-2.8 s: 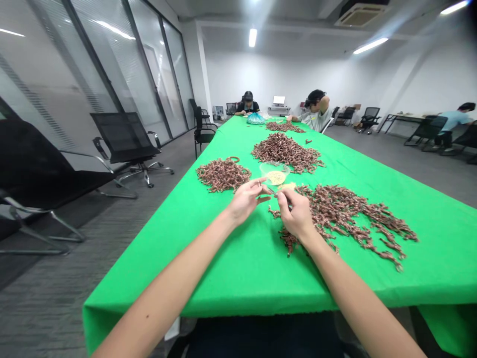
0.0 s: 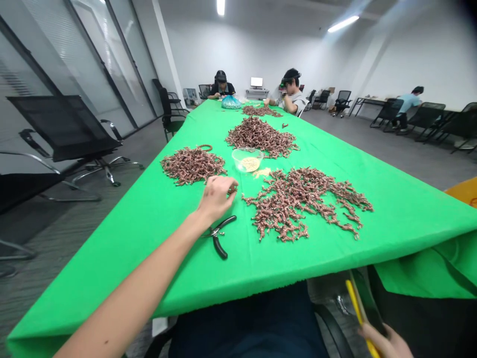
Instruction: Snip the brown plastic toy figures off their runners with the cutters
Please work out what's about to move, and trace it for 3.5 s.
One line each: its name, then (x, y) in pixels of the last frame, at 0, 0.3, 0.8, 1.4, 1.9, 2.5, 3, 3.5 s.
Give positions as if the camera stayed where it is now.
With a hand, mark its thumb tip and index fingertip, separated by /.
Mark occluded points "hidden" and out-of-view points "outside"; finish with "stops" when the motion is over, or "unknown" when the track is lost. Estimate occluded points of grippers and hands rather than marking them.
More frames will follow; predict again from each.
smartphone with yellow backing: (365, 310) (254, 332) (215, 337) (217, 334) (219, 337) (215, 342) (217, 341) (218, 333)
right hand: (367, 321)/(373, 326) outside/(255, 332) outside/(226, 306) outside/(224, 312) (219, 343)/(223, 309) outside/(221, 306) (217, 355)/(217, 309) (207, 351)/(222, 309)

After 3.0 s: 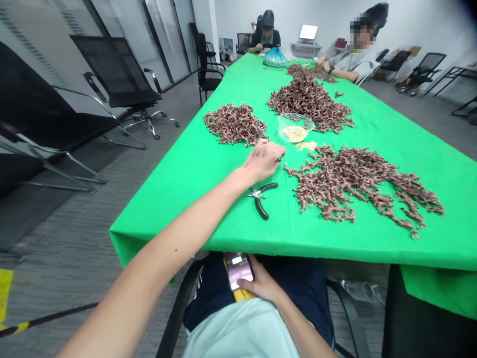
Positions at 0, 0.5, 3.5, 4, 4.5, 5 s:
black-handled cutters: (260, 198) (260, 198) (260, 198) (260, 198) (255, 196) (290, 157)
small brown plastic toy figure: (282, 156) (281, 155) (277, 159) (267, 150) (254, 150) (265, 156)
left hand: (275, 160)/(284, 159) (277, 159)/(284, 158) (282, 164)/(287, 158) (274, 157)/(272, 149) (255, 146)/(253, 140) (267, 149)/(264, 148)

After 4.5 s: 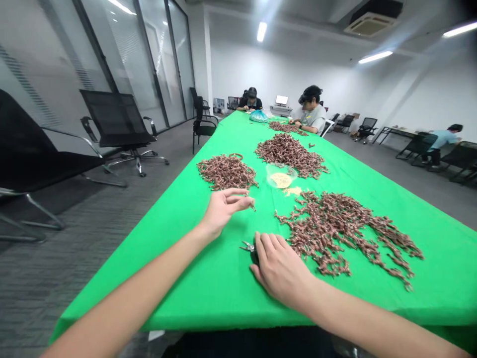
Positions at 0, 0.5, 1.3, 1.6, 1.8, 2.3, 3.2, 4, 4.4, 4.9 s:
black-handled cutters: (253, 252) (285, 210) (292, 227) (291, 227) (290, 226) stops
small brown plastic toy figure: (251, 203) (261, 207) (272, 214) stops
left hand: (253, 201)/(249, 193) (263, 202)/(259, 199) (278, 226)/(270, 209) (278, 227)/(271, 211) (278, 227)/(271, 212) (278, 227)/(271, 213) (276, 225)/(268, 209) (274, 222)/(266, 208) (275, 224)/(266, 209) (278, 231)/(271, 217)
right hand: (252, 266)/(253, 237) (284, 213)/(278, 212) (288, 231)/(283, 224) (287, 232)/(282, 223) (286, 232)/(281, 224) (285, 232)/(281, 225) (281, 231)/(279, 232) stops

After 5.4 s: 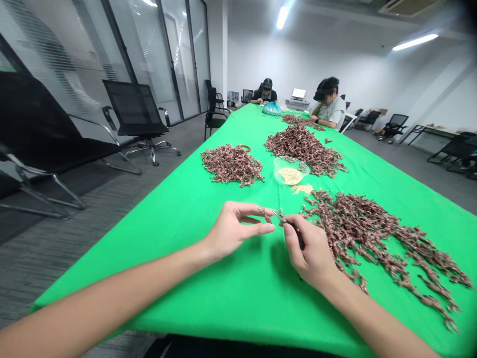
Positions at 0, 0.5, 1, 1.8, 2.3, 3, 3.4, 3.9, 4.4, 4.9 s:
black-handled cutters: (293, 227) (302, 218) (327, 203) (326, 200) (327, 200) (339, 199) (329, 200) (326, 203) stops
small brown plastic toy figure: (268, 217) (262, 213) (252, 212) (237, 140) (236, 145) (241, 145) stops
small brown plastic toy figure: hidden (286, 218) (286, 218) (286, 218) (286, 218) (286, 218) (289, 219) (275, 221) (268, 226) (273, 226)
left hand: (276, 229)/(275, 216) (270, 225)/(270, 214) (265, 220)/(265, 217) (244, 141)/(239, 136) (241, 143)/(235, 142) (247, 166)/(249, 163) (288, 238)/(294, 226) (281, 236)/(283, 217) (279, 235)/(275, 229) (271, 231)/(270, 225)
right hand: (285, 229)/(281, 229) (298, 219)/(292, 222) (328, 201)/(318, 208) (328, 197)/(319, 206) (329, 197)/(321, 206) (343, 192)/(335, 211) (332, 196)/(327, 214) (323, 201)/(326, 218) stops

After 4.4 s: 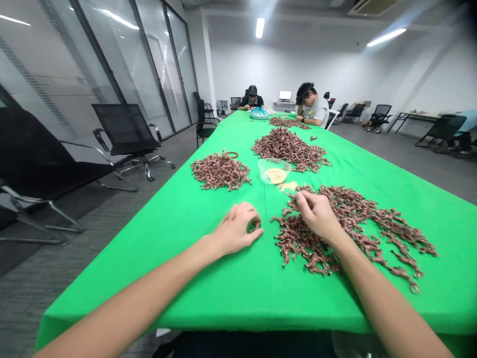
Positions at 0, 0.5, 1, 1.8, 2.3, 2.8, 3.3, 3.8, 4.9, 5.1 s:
black-handled cutters: (300, 199) (299, 199) (290, 202) (282, 210) (278, 214) (282, 208) (281, 214) (280, 216) stops
small brown plastic toy figure: (255, 225) (259, 224) (254, 215) (264, 210) (265, 209) (260, 206) stops
left hand: (264, 231)/(260, 226) (256, 228)/(256, 223) (260, 220)/(262, 219) (266, 211)/(266, 206) (266, 214)/(266, 211) (258, 205)/(263, 203) (260, 205)/(265, 208) (261, 206)/(265, 212) (262, 212)/(265, 209) (262, 210)/(264, 208)
right hand: (296, 196)/(302, 211) (297, 196)/(300, 211) (287, 204)/(287, 210) (265, 219)/(269, 215) (260, 224)/(267, 215) (282, 212)/(278, 210) (277, 217)/(279, 210) (274, 218)/(281, 211) (276, 216)/(277, 224) (275, 215)/(277, 224)

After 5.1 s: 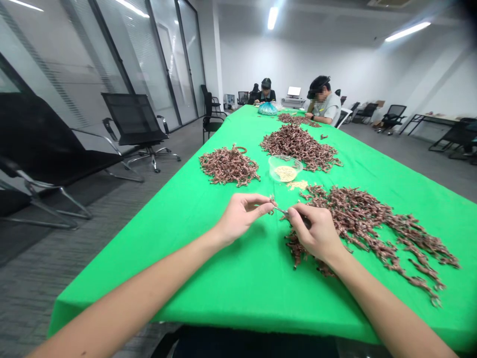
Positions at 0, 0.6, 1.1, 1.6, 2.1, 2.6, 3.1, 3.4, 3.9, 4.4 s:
left hand: (276, 207)/(278, 206) (276, 206)/(278, 209) (279, 213)/(280, 206) (277, 211)/(277, 202) (279, 213)/(278, 205) (269, 201)/(279, 208) stops
right hand: (289, 214)/(290, 223) (289, 213)/(295, 228) (292, 209)/(298, 226) (291, 213)/(291, 212) stops

